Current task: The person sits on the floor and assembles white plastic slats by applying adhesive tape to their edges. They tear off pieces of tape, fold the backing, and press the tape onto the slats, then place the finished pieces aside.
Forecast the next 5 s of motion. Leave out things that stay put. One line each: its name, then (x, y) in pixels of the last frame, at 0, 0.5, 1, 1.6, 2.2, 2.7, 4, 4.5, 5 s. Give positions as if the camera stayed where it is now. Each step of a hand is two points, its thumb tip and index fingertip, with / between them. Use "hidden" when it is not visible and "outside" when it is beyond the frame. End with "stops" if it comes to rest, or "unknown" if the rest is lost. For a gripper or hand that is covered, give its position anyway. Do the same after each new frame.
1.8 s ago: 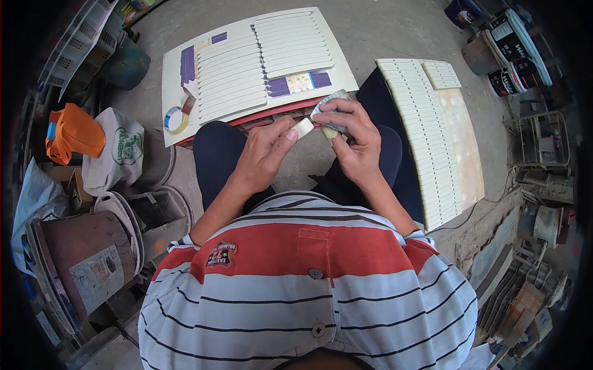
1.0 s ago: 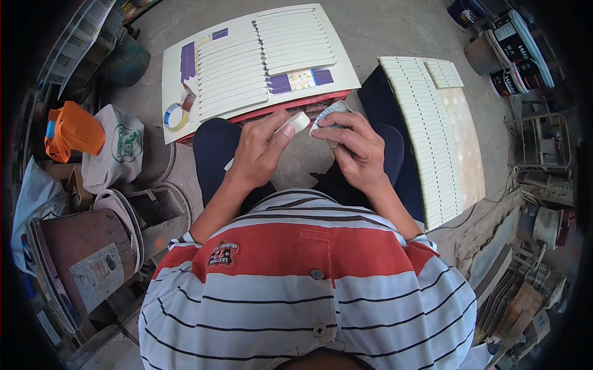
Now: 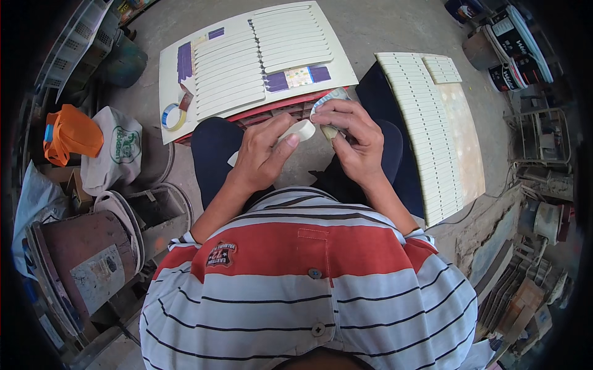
white slat with holes: (288, 134) (285, 129) (291, 133) (292, 135) (291, 120) (292, 119) (299, 133) (295, 135) (288, 127)
left hand: (298, 138)/(294, 132) (293, 134)/(294, 128) (296, 137)/(299, 129) (297, 138)/(300, 131) (296, 123)/(288, 123) (295, 124)/(288, 123) (294, 134)/(298, 135) (291, 134)/(298, 134) (281, 130)/(293, 131)

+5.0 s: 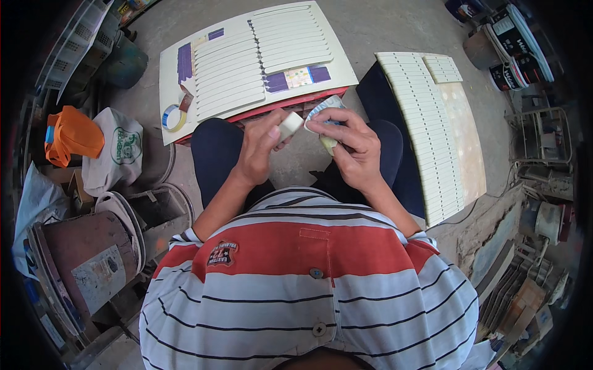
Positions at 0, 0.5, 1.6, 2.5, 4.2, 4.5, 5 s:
white slat with holes: (286, 128) (295, 130) (269, 101) (266, 97) (277, 99) (282, 101) (287, 104)
folded blue-gray sandpaper piece: (323, 105) (316, 96) (298, 110) (299, 109) (296, 112) (291, 120) (294, 114)
left hand: (279, 130)/(292, 131) (277, 116)/(284, 107) (259, 92)/(270, 91) (251, 87)/(266, 84) (266, 84)/(283, 82) (274, 87)/(288, 77) (276, 93)/(295, 81)
right hand: (337, 143)/(314, 118) (322, 133)/(310, 113) (302, 137)/(286, 128) (306, 139)/(288, 127) (302, 146)/(278, 133) (301, 146)/(273, 137) (305, 143)/(279, 131)

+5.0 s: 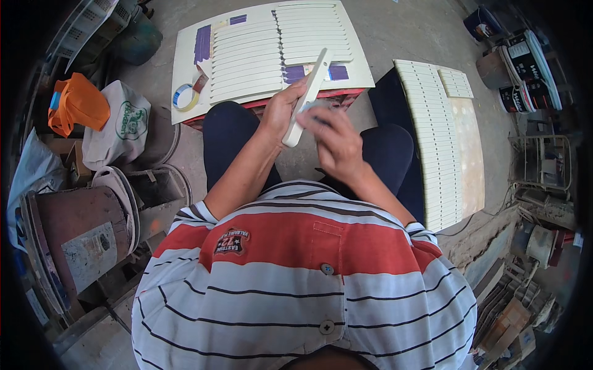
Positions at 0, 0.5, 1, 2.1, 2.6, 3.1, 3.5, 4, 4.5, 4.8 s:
white slat with holes: (308, 96) (299, 90) (280, 84) (294, 100) (300, 102) (277, 98) (275, 99) (272, 100) (274, 103) (290, 108)
folded blue-gray sandpaper piece: (316, 106) (317, 103) (310, 114) (295, 116) (303, 114) (302, 148) (301, 166) (296, 164) (306, 126) (315, 95)
left hand: (299, 84)/(318, 75) (288, 75)/(305, 68) (269, 70)/(284, 74) (288, 92)/(301, 86) (294, 90)/(311, 84) (270, 89)/(285, 83) (268, 88)/(284, 82) (264, 88)/(282, 81) (267, 89)/(285, 87) (284, 93)/(300, 99)
right hand: (322, 136)/(300, 121) (320, 137)/(301, 124) (311, 140)/(293, 125) (306, 141)/(290, 126) (315, 135)/(294, 122) (321, 156)/(303, 148) (310, 178)/(304, 175) (307, 176)/(302, 171) (310, 164)/(301, 157) (319, 120)/(312, 105)

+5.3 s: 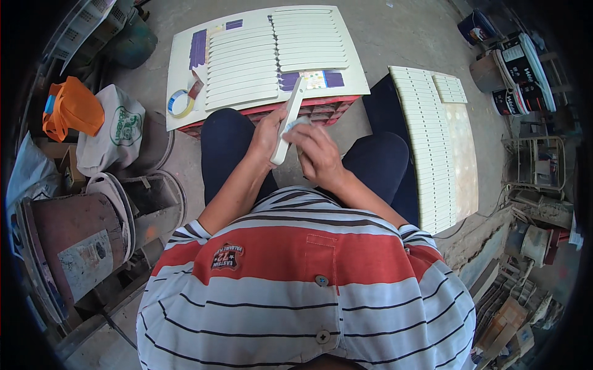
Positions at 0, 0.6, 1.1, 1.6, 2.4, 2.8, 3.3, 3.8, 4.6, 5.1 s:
white slat with holes: (290, 118) (292, 117) (293, 117) (291, 109) (295, 111) (298, 120) (297, 125) (295, 125) (300, 129) (297, 134)
folded blue-gray sandpaper piece: (298, 123) (297, 119) (306, 116) (307, 110) (309, 106) (322, 98) (323, 95) (319, 96) (332, 88) (332, 87)
left hand: (283, 104)/(298, 105) (285, 102)/(299, 102) (286, 102)/(302, 104) (282, 95)/(298, 98) (287, 96)/(304, 95) (293, 102)/(306, 100) (294, 109)/(309, 106) (293, 114)/(308, 106) (296, 120)/(310, 108) (298, 117)/(307, 107)
right hand: (304, 150)/(288, 137) (304, 141)/(290, 129) (308, 141)/(293, 128) (308, 138)/(292, 124) (311, 131)/(296, 114) (319, 126)/(305, 108) (321, 116)/(312, 99) (326, 116)/(317, 101) (332, 107)/(325, 93) (332, 109)/(322, 93)

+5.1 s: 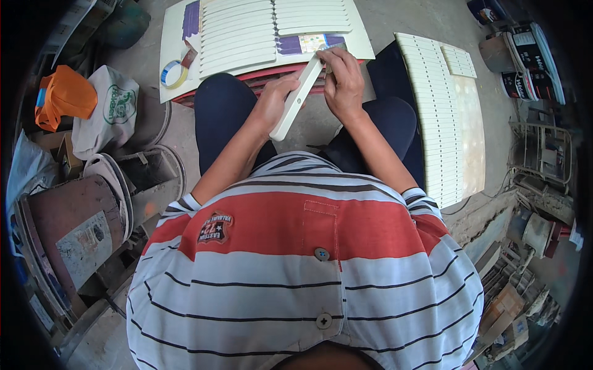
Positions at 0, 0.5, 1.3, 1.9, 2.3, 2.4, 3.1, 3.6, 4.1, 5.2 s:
white slat with holes: (296, 96) (296, 88) (298, 90) (300, 92) (297, 91) (300, 91) (289, 86) (292, 89) (293, 87) (304, 92)
folded blue-gray sandpaper piece: (334, 48) (326, 57) (445, 210) (477, 251) (523, 255) (517, 261) (307, 73) (320, 58) (320, 58) (335, 51)
left hand: (297, 78)/(307, 69) (293, 73)/(311, 68) (293, 80)/(305, 71) (294, 81)/(306, 70) (293, 81)/(303, 69) (294, 80)/(304, 70) (283, 71)/(301, 70) (286, 69)/(306, 72) (289, 73)/(308, 73) (301, 84)/(312, 67)
right hand: (334, 70)/(323, 53) (321, 82)/(313, 68) (444, 266)/(437, 210) (464, 304)/(476, 313) (476, 298)/(532, 284) (475, 259)/(519, 229) (311, 99)/(295, 78) (316, 85)/(301, 62) (322, 82)/(306, 60) (337, 73)/(325, 52)

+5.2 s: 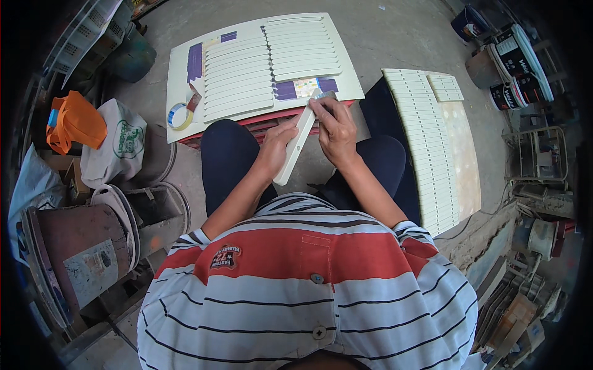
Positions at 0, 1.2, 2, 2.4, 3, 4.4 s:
white slat with holes: (299, 137) (295, 133) (287, 122) (282, 120) (294, 134) (292, 133)
folded blue-gray sandpaper piece: (325, 96) (322, 98) (300, 116) (293, 131) (322, 97) (320, 96)
left hand: (296, 130)/(305, 113) (292, 120)/(304, 112) (280, 110)/(296, 111) (275, 107)/(291, 107) (288, 117)/(302, 114) (290, 122)/(304, 114)
right hand: (328, 117)/(316, 98) (323, 121)/(310, 101) (306, 144)/(287, 133) (303, 149)/(286, 138) (320, 119)/(307, 101) (322, 117)/(310, 96)

